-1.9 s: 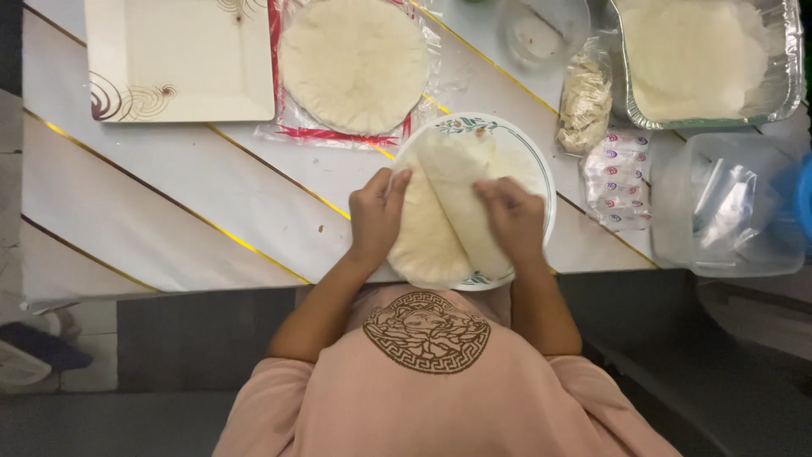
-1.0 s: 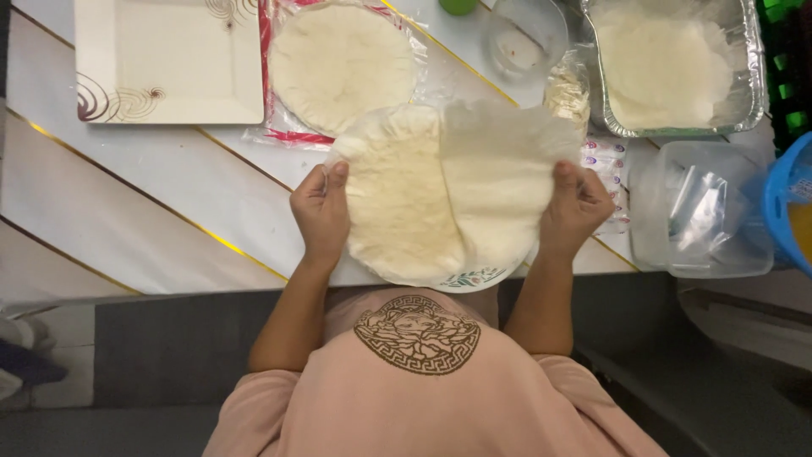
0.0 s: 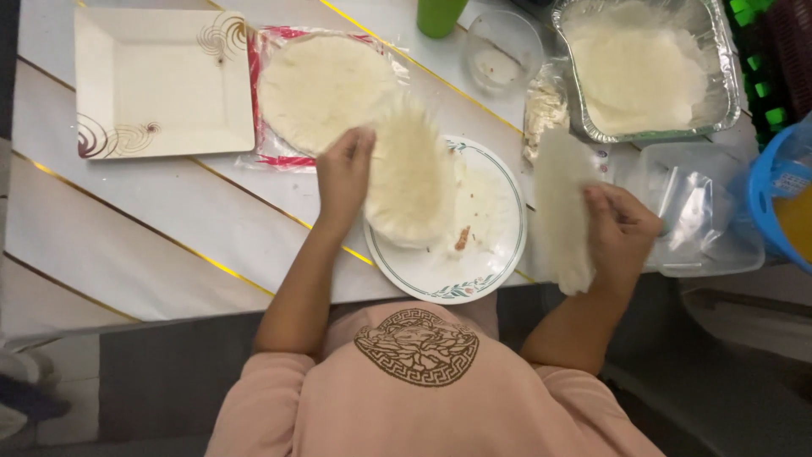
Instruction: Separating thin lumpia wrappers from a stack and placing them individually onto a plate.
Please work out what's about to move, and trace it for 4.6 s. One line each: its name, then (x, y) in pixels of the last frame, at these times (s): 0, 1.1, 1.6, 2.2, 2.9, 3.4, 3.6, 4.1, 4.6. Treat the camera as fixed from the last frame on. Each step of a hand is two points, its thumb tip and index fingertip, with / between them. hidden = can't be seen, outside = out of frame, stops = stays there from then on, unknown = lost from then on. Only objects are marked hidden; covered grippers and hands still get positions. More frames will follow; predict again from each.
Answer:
small stack of round lumpia wrappers: (409, 175) (390, 173) stops
thin round lumpia wrapper: (562, 209) (404, 164) (403, 165) (408, 164) (416, 170) (400, 168) stops
left hand: (369, 132)/(373, 134) (331, 194)/(378, 181) (328, 193)/(379, 180) (374, 220)/(386, 204) (370, 208)/(366, 190) (372, 225)/(377, 209) (374, 219)/(376, 199) (389, 219)/(377, 203) (388, 222)/(382, 209)
right hand: (589, 184)/(586, 186) (385, 230)/(381, 214) (389, 227)/(391, 223) (387, 224)/(391, 219) (482, 137)/(490, 122) (375, 242)/(374, 217) (382, 224)/(384, 223) (388, 224)/(389, 219) (395, 216)/(396, 217)

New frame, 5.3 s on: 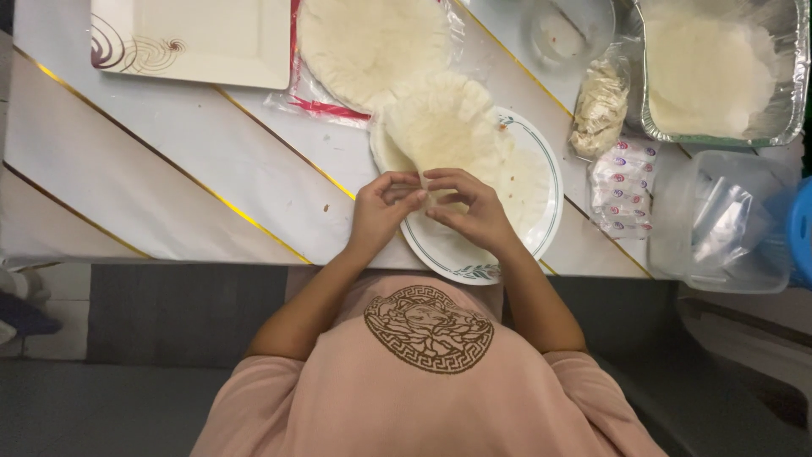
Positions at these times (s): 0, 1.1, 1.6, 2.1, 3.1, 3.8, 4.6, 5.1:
right hand: (426, 214)/(426, 186) (443, 228)/(425, 179) (455, 189)/(448, 188) (434, 210)/(429, 205) (427, 222)/(434, 190) (426, 212)/(432, 189) (425, 203)/(431, 190) (444, 192)/(444, 192)

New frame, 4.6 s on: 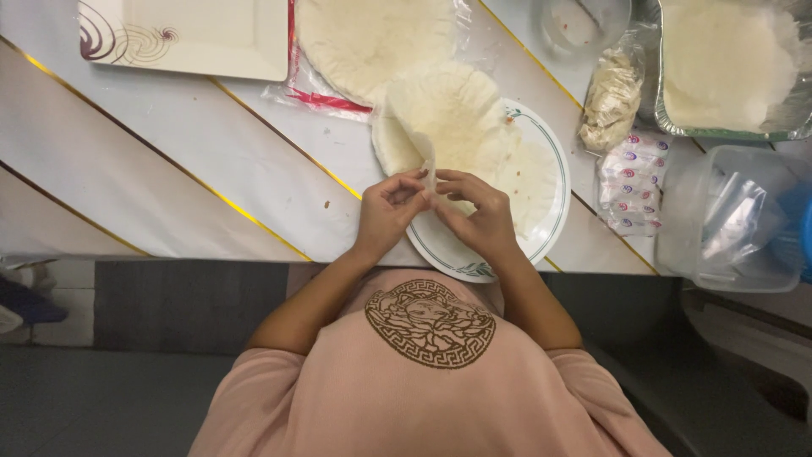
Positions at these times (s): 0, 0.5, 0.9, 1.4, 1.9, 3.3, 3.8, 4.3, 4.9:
thin round lumpia wrapper: (441, 137) (442, 140) (444, 143) (451, 145) (457, 147) (443, 162) (438, 163) (426, 162) (436, 179)
left hand: (430, 195)/(426, 189) (427, 195)/(421, 191) (435, 196)/(420, 184) (429, 197)/(420, 201) (429, 197)/(424, 199) (414, 191)/(413, 198) (415, 190)/(420, 205) (444, 209)/(434, 211) (414, 194)/(416, 211)
right hand: (427, 202)/(434, 189) (447, 190)/(447, 190) (444, 192)/(446, 194) (447, 183)/(451, 186) (437, 199)/(447, 186) (463, 177)/(457, 185) (458, 188)/(458, 193) (439, 194)/(444, 187) (466, 179)/(464, 195)

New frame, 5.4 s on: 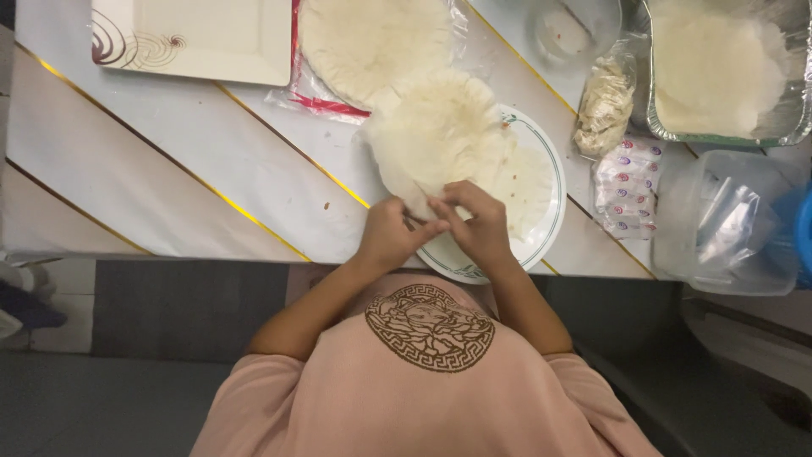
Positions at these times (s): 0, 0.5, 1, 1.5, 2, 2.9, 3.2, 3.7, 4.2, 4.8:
thin round lumpia wrapper: (421, 155) (426, 170) (420, 168) (426, 165) (424, 159) (445, 173) (445, 186) (439, 204) (430, 208) (448, 190)
left hand: (449, 223)/(408, 224) (438, 213)/(417, 205) (422, 191)/(415, 188) (423, 188)/(422, 204) (431, 197)/(427, 209) (418, 195)/(405, 215) (421, 198)/(422, 199) (396, 185)/(396, 207) (405, 171)/(406, 167) (380, 164)/(378, 182)
right hand: (430, 199)/(439, 200) (458, 178)/(459, 184) (458, 187)/(462, 199) (465, 180)/(470, 198) (446, 196)/(450, 201) (468, 189)/(469, 199) (452, 206)/(457, 192) (494, 179)/(488, 201) (464, 208)/(464, 210) (525, 171)/(512, 187)

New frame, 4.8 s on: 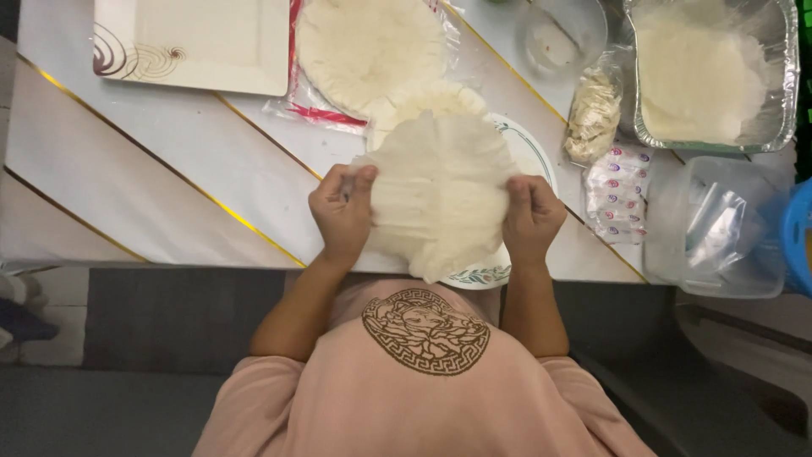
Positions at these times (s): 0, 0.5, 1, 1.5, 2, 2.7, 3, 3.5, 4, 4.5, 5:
thin round lumpia wrapper: (444, 193) (452, 202) (433, 218) (472, 195) (549, 170) (446, 206) (485, 185) (677, 33) (709, 64) (700, 77) (700, 77)
thin round lumpia wrapper: hidden hidden hidden (402, 193) (326, 164) (438, 208) (477, 186) (657, 39) (699, 67) hidden hidden
left hand: (377, 167)/(375, 185) (419, 186)/(412, 187) (429, 208)/(406, 188) (370, 166)/(366, 183) (262, 137)/(265, 163) (452, 212)/(453, 134) (471, 184)/(477, 169) (388, 58)/(387, 39) (398, 52)/(396, 34) (386, 57)/(385, 32) (351, 95)/(347, 76)
right hand: (518, 174)/(507, 190) (506, 191)/(490, 180) (458, 203)/(458, 203) (542, 163)/(531, 180) (635, 154)/(621, 174) (476, 184)/(475, 182) (513, 175)/(507, 134) outside (700, 81)/(718, 46) (651, 97)/(659, 84) (433, 190)/(434, 156)

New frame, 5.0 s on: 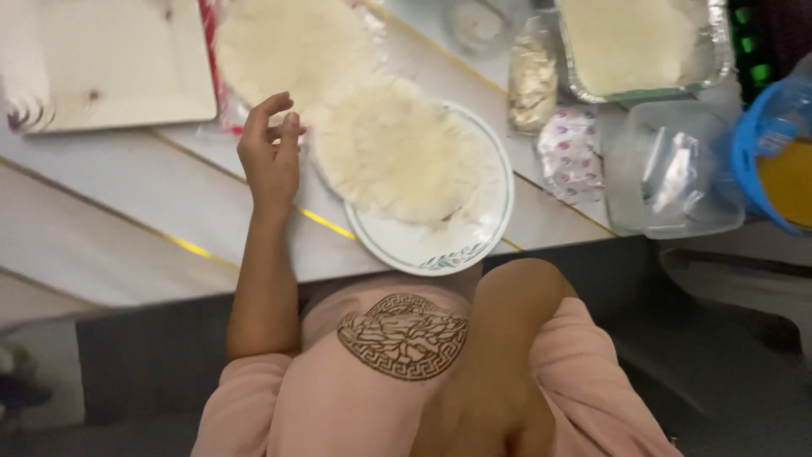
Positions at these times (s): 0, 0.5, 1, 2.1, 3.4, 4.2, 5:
thin round lumpia wrapper: hidden hidden hidden (407, 127) (397, 195) (425, 154) (386, 144)
left hand: (290, 113)/(284, 95) (294, 152)/(290, 135) (293, 148)/(294, 135) (363, 189)/(366, 164) (333, 183)/(344, 161) (386, 200)/(390, 156) (361, 198)/(374, 169)
right hand: (388, 199)/(381, 165) (393, 209)/(391, 159) (405, 203)/(390, 168) (377, 202)/(376, 166) (446, 148)/(437, 152) (430, 171)/(421, 163) (387, 203)/(382, 198)

